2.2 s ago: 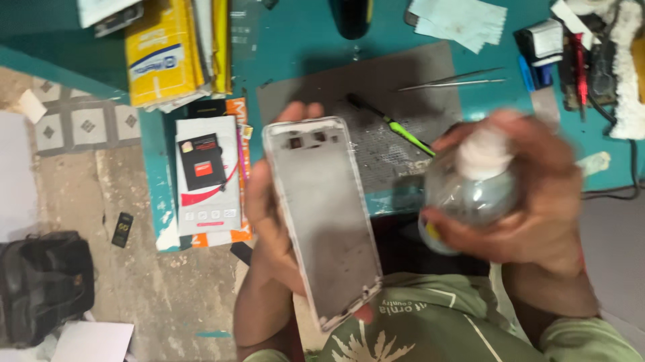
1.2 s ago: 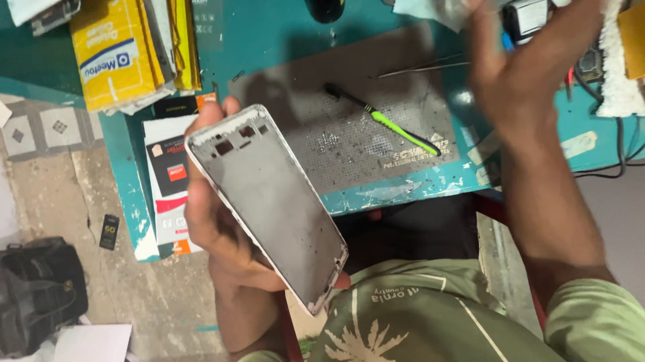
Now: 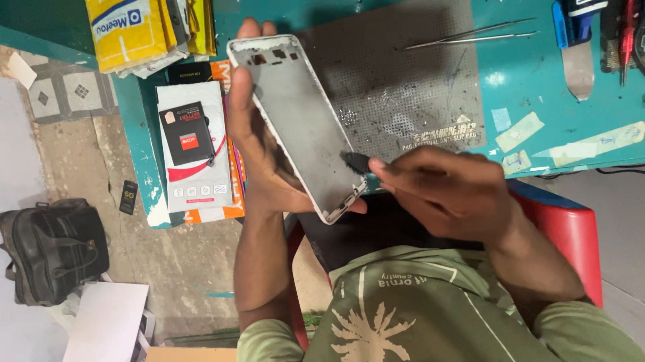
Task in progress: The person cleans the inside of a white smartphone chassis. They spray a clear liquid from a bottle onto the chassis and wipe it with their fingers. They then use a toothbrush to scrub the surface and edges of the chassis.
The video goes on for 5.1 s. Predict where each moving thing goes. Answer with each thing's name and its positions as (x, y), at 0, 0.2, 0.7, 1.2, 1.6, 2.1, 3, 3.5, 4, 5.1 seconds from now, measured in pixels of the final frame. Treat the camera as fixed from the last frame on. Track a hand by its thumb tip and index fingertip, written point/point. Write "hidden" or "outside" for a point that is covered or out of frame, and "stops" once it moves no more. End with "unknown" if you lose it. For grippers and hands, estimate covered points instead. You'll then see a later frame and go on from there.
white smartphone chassis: (298, 126) (293, 134) (311, 154) (329, 179) (307, 177) (276, 166) (292, 181) (298, 191) (303, 184) (305, 179)
green and black toothbrush: (395, 174) (401, 194) (407, 185) (428, 161) (430, 103) (420, 137) (376, 254) (378, 220) (368, 215) (374, 247)
left hand: (362, 213)/(238, 74) (361, 217)/(233, 85) (367, 238)/(254, 106) (357, 263)/(271, 125) (242, 119)/(268, 73) (241, 81)/(299, 58) (279, 230)/(260, 82) (300, 300)/(259, 85) (317, 287)/(261, 81) (335, 274)/(253, 91)
right hand: (393, 184)/(379, 167) (393, 195)/(379, 182) (388, 177)/(373, 159) (400, 154)/(383, 131) (398, 117)/(386, 93) (385, 146)/(374, 127) (413, 173)/(373, 169) (428, 173)/(386, 161) (431, 163)/(389, 147) (426, 186)/(382, 177)

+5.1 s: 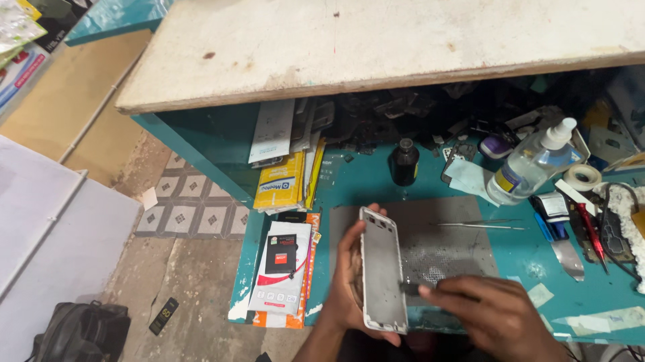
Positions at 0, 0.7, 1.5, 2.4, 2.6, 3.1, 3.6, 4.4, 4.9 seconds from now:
white smartphone chassis: (383, 271) (377, 254) (402, 256) (382, 261) (387, 254) (391, 245) (386, 242) (378, 270) (395, 253)
green and black toothbrush: (435, 294) (460, 285) (435, 256) (435, 297) (443, 268) (444, 260) (427, 271) (464, 247) (480, 231)
left hand: (395, 347)/(361, 220) (405, 322)/(348, 218) (429, 329)/(382, 231) (365, 247)/(385, 219) (350, 310)/(372, 228) (357, 300)/(378, 224) (347, 288)/(378, 224) (369, 249)/(393, 212) (395, 294)/(386, 218)
right hand: (456, 306)/(427, 288) (466, 288)/(449, 275) (445, 265)/(430, 246) (432, 291)/(424, 278) (437, 271)/(432, 257) (430, 266)/(431, 252) (418, 281)/(417, 266) (457, 250)/(459, 232) (483, 234)/(478, 218)

